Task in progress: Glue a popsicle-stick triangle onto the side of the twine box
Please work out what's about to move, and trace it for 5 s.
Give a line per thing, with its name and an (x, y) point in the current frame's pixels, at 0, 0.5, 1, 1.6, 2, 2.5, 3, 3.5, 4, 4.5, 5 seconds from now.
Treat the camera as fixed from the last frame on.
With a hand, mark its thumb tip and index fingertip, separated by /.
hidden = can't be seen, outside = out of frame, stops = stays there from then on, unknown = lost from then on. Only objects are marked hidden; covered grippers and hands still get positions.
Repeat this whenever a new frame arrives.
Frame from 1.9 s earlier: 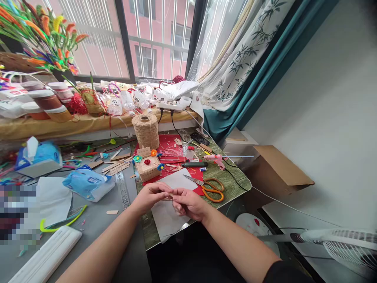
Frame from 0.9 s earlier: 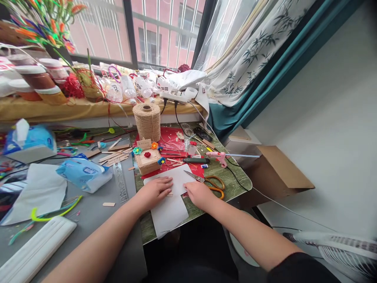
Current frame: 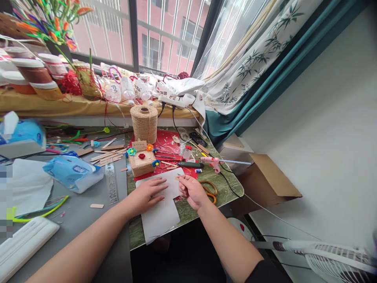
short popsicle stick piece: (178, 178) (163, 186) (166, 185) (170, 184) (165, 189) (165, 188) hidden hidden hidden hidden hidden
left hand: (163, 197)/(170, 186) (163, 189)/(163, 187) (161, 189)/(165, 183) (164, 188)/(166, 181) (164, 190)/(162, 191) (162, 185)/(161, 188) (160, 190)/(164, 187) (159, 189)/(162, 189) (159, 191)/(161, 189) (161, 190)/(165, 182) (162, 190)/(165, 183)
right hand: (179, 177)/(177, 180) (164, 187)/(165, 190) (171, 180)/(170, 182) (173, 183)/(172, 186) (167, 188)/(167, 192) (168, 186)/(167, 191) (169, 178)/(168, 181) (180, 188)/(178, 189) (171, 177)/(168, 178) (171, 179)/(169, 180) (183, 190)/(180, 192)

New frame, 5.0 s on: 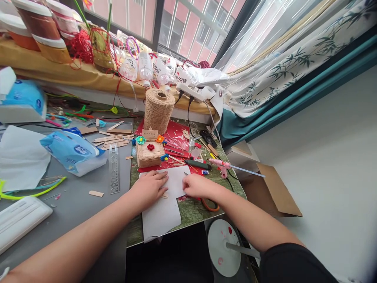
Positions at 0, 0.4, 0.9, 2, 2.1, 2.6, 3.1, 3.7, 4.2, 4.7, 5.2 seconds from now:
short popsicle stick piece: (164, 197) (164, 197) (164, 197) (164, 197) (164, 197) (164, 197) (164, 197) (167, 178) (168, 172) (169, 178) (169, 177)
short popsicle stick piece: hidden hidden (177, 168) (176, 173) (173, 173) (171, 174) hidden hidden hidden hidden hidden
left hand: (167, 188)/(171, 180) (167, 190)/(171, 179) (167, 189)/(171, 178) (169, 187)/(169, 182) (169, 186)/(168, 186) (170, 188)/(169, 184) (164, 198)/(167, 192) (165, 180)/(165, 180) (167, 174)/(165, 175) (169, 180)/(163, 181) (170, 180)/(166, 180)
right hand: (189, 191)/(185, 193) (179, 175)/(177, 172) (174, 171)/(174, 172) (174, 174)/(173, 170) (173, 175)/(170, 170) (173, 176)/(170, 171) (185, 187)/(184, 186) (194, 189)/(193, 185) (172, 170)/(171, 172) (168, 182)/(171, 179) (165, 185)/(168, 168)

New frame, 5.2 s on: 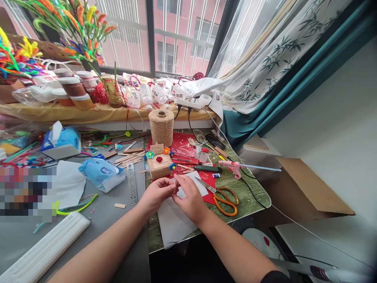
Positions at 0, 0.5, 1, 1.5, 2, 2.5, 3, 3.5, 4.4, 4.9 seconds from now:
left hand: (176, 185)/(174, 187) (175, 187)/(171, 188) (172, 182)/(173, 185) (168, 178)/(168, 177) (174, 183)/(175, 183) (175, 185)/(176, 186) (172, 183)/(173, 187) (176, 187)/(175, 188) (172, 180)/(171, 184) (176, 187)/(175, 188)
right hand: (174, 191)/(174, 175) (170, 194)/(171, 177) (178, 191)/(180, 171) (188, 170)/(185, 171) (175, 184)/(175, 183) (176, 190)/(174, 179) (172, 193)/(170, 178) (174, 191)/(174, 177) (171, 195)/(175, 172) (175, 184)/(177, 181)

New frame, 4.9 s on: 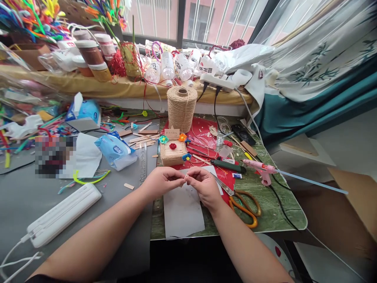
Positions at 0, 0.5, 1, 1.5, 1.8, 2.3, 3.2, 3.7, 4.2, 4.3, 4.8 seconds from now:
short popsicle stick piece: (185, 179) (177, 170) (174, 166) (166, 161) hidden hidden hidden hidden hidden hidden hidden
left hand: (187, 182)/(186, 183) (178, 175)/(176, 175) (175, 169)/(172, 168) (167, 162)/(167, 162) (170, 166)/(171, 167) (171, 160)/(168, 161) (173, 164)/(170, 155) (174, 163)/(172, 149) (173, 161)/(168, 143) (173, 160)/(167, 144) (174, 160)/(174, 149)
right hand: (187, 179)/(189, 176) (191, 175)/(193, 172) (181, 175)/(180, 170) (191, 161)/(192, 162) (184, 167)/(183, 166) (189, 163)/(188, 165) (188, 163)/(187, 163) (191, 162)/(190, 163) (193, 162)/(192, 163) stops

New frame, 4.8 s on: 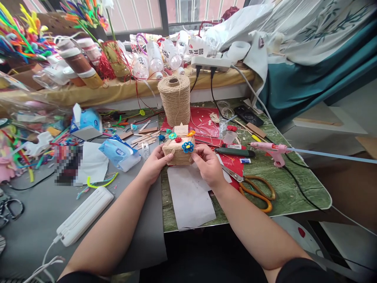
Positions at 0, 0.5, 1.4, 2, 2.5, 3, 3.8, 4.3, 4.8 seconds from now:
twine-wrapped box with flowers: (178, 150) (173, 150) (178, 153) (176, 154) (175, 152) (156, 147) (164, 150) (173, 154) (173, 154)
short popsicle stick piece: hidden hidden hidden hidden hidden (160, 151) (168, 155) (180, 161) hidden
short popsicle stick piece: (198, 170) (198, 170) (198, 170) (198, 170) (198, 170) (198, 170) (194, 155) hidden hidden
left hand: (173, 154)/(173, 143) (171, 155)/(167, 144) (177, 159)/(173, 146) (179, 161)/(170, 148) (176, 158)/(166, 147) (154, 148)/(148, 140) (162, 151)/(155, 143) (175, 157)/(165, 149) (176, 158)/(165, 147)
right hand: (193, 153)/(193, 155) (194, 154)/(194, 153) (188, 157)/(191, 145) (183, 161)/(189, 148) (182, 165)/(187, 148) (202, 164)/(195, 164) (192, 158)/(194, 155) (185, 164)/(186, 155) (185, 165)/(180, 160)

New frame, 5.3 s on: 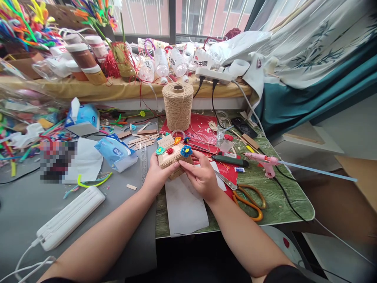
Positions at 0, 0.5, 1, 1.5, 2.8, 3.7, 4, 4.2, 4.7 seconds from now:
twine-wrapped box with flowers: (174, 158) (174, 159) (172, 157) (167, 156) (159, 151) (158, 151) (160, 152) (163, 152) (165, 152)
short popsicle stick piece: hidden hidden hidden (175, 161) (164, 156) (164, 155) (171, 158) (174, 159) (174, 160)
short popsicle stick piece: hidden hidden hidden hidden (198, 165) (187, 160) (172, 167) stops
left hand: (178, 163)/(164, 150) (177, 163)/(165, 150) (173, 160)/(163, 150) (168, 158)/(158, 150) (158, 152)/(148, 145) (157, 152)/(148, 146) (164, 157)/(146, 149) (168, 159)/(147, 150) (169, 159)/(151, 151)
right hand: (187, 170)/(180, 162) (187, 169)/(180, 162) (186, 169)/(182, 162) (187, 169)/(183, 162) (198, 166)/(195, 165) (187, 166)/(185, 162) (175, 167)/(176, 168) (176, 165)/(177, 168) (176, 165)/(177, 153)

